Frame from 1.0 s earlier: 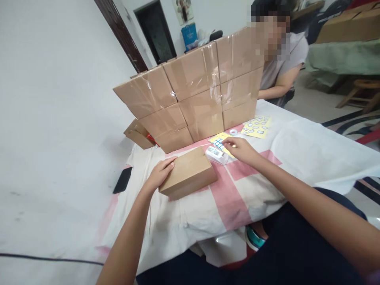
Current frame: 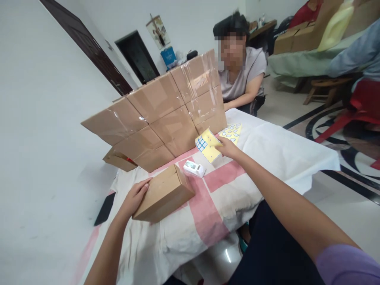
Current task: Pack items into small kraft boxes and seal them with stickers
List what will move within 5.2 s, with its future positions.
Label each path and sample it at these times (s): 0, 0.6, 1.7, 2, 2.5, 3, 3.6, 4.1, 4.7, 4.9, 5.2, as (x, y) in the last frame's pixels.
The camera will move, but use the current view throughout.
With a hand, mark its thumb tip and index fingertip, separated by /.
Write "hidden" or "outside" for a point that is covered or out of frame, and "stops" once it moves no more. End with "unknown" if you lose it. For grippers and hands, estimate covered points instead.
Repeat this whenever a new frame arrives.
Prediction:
small kraft box: (163, 195) (145, 208) (145, 208) (145, 208) (145, 208) (145, 208) (145, 208) (169, 191) (166, 196) (167, 194) (167, 197)
yellow sheet of blue-bordered label stickers: (208, 145) (197, 154) (202, 174) (201, 173) (220, 160) (224, 164) stops
left hand: (146, 184)/(151, 180) (185, 159)/(173, 146) (191, 159)/(193, 142) (189, 161)/(191, 149) (171, 168)/(175, 163) (177, 174)/(181, 173) (150, 179)/(151, 187) (154, 179)/(155, 186) (156, 180)/(157, 188) stops
right hand: (215, 148)/(212, 144) (199, 151)/(196, 149) (200, 160)/(204, 168) (201, 161)/(202, 167) (217, 151)/(213, 148) (188, 172)/(186, 168) (189, 176)/(186, 177) (187, 183)/(183, 185) (182, 189)/(180, 179) (181, 194)/(181, 178) (179, 200)/(181, 175)

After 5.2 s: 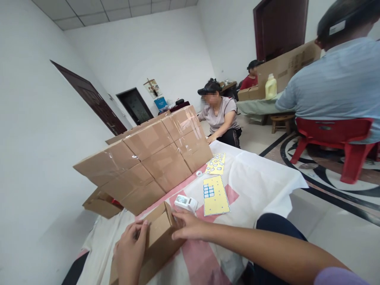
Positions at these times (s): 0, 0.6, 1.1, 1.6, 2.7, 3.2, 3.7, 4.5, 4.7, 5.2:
small kraft box: (156, 240) (157, 240) (158, 244) (241, 153) (178, 166) hidden hidden hidden hidden hidden
small kraft box: (101, 203) (101, 203) (101, 203) hidden (95, 203) (97, 203) (94, 210) (102, 198) (91, 209) (61, 272)
white and green drink carton: hidden hidden hidden hidden hidden (89, 215) (89, 215) (91, 210) (71, 225) hidden
red snack packet: (116, 203) (116, 203) (116, 203) (116, 203) hidden (117, 205) (107, 200) (113, 212) stops
left hand: (146, 223)/(147, 232) (146, 224)/(147, 234) (143, 230)/(142, 237) (162, 250)/(162, 247) (114, 209)/(90, 217) (113, 208)/(90, 214) (106, 218)/(95, 213) (100, 208)/(96, 206) (83, 224)/(78, 223) outside
right hand: (170, 244)/(172, 213) (171, 243)/(172, 217) (173, 255)/(160, 220) (249, 162)/(257, 149) unknown

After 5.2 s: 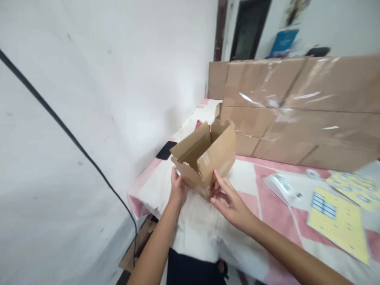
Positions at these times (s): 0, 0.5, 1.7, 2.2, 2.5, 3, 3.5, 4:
small kraft box: (205, 157) (252, 191) (271, 207) (284, 205) (289, 217) (286, 217) (292, 228) (309, 232)
white and green drink carton: hidden hidden (232, 219) (232, 219) (231, 209) (234, 175) outside (317, 236)
left hand: (186, 170)/(183, 162) (210, 195)/(204, 181) unknown
right hand: (213, 196)/(215, 169) (281, 243)/(280, 218) (301, 216)/(293, 195) (307, 218)/(298, 200) (312, 228)/(300, 208) (309, 227)/(294, 207) (318, 243)/(304, 222) outside/(310, 260)

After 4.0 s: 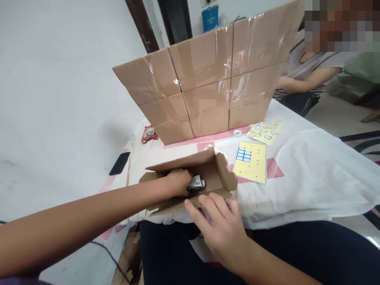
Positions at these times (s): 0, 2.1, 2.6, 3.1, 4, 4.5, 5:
small kraft box: (190, 184) (195, 179) (192, 181) (188, 176) (192, 174) (184, 173) (183, 176)
right hand: (203, 213)/(187, 203) (211, 168)/(213, 154) (216, 163)/(206, 155) (210, 168)/(213, 141) outside (231, 157)/(229, 152) (219, 154)/(219, 153)

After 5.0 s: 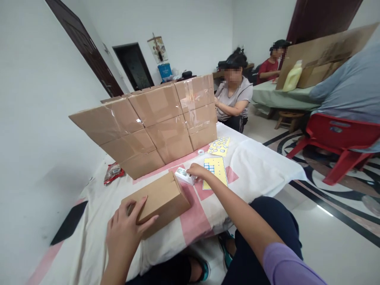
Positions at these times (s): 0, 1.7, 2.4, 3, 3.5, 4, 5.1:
right hand: (188, 173)/(188, 173) (188, 171)/(189, 174) (193, 177)/(194, 181) (192, 175)/(193, 178) (193, 178)/(195, 183) (193, 180)/(194, 182) (200, 175)/(194, 175)

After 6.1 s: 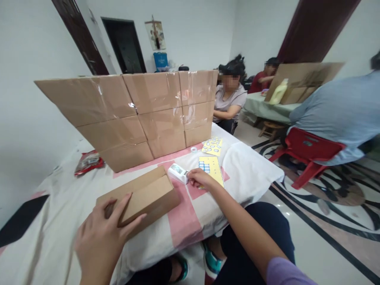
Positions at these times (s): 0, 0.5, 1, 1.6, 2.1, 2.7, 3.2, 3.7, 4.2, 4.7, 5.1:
small kraft box: (142, 200) (142, 201) (153, 206) (133, 218) (144, 206) (144, 203) (147, 199) (141, 200) (129, 208) stops
yellow sheet of blue-bordered label stickers: (211, 169) (211, 169) (211, 169) (211, 169) (211, 169) (211, 169) (211, 169) (211, 169) (208, 176) (210, 179) (211, 177)
right hand: (187, 177)/(190, 180) (190, 169)/(194, 174) (175, 191)/(174, 191) (155, 217)/(149, 206) (158, 187)/(149, 180) (158, 187)/(150, 180) (158, 186)/(150, 181) (213, 151)/(210, 152) (206, 170)/(215, 153) (208, 170)/(216, 159) (208, 167)/(209, 165)

